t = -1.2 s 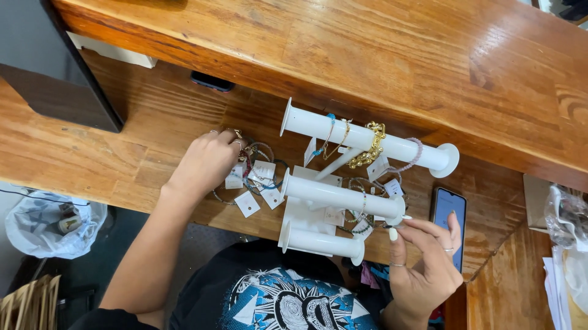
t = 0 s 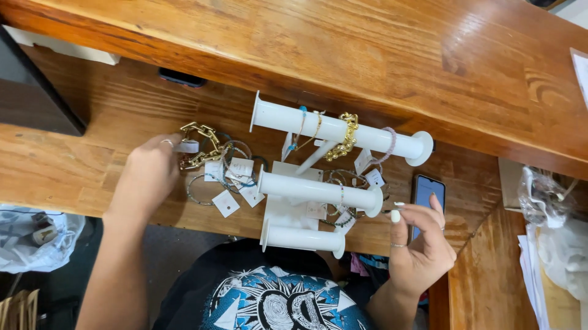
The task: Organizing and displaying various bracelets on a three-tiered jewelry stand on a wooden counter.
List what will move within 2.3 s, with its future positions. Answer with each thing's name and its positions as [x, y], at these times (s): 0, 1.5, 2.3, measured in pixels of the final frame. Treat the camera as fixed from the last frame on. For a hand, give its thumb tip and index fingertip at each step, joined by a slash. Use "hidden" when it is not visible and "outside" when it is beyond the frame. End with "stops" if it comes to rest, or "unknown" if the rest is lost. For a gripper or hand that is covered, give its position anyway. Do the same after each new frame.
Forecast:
silver beaded bracelet: hidden [393, 193] [350, 196]
left hand: [164, 155]/[178, 142] [261, 184]/[276, 171] [275, 192]/[270, 133]
right hand: [396, 212]/[397, 216] [400, 200]/[403, 199] [350, 210]/[353, 209]

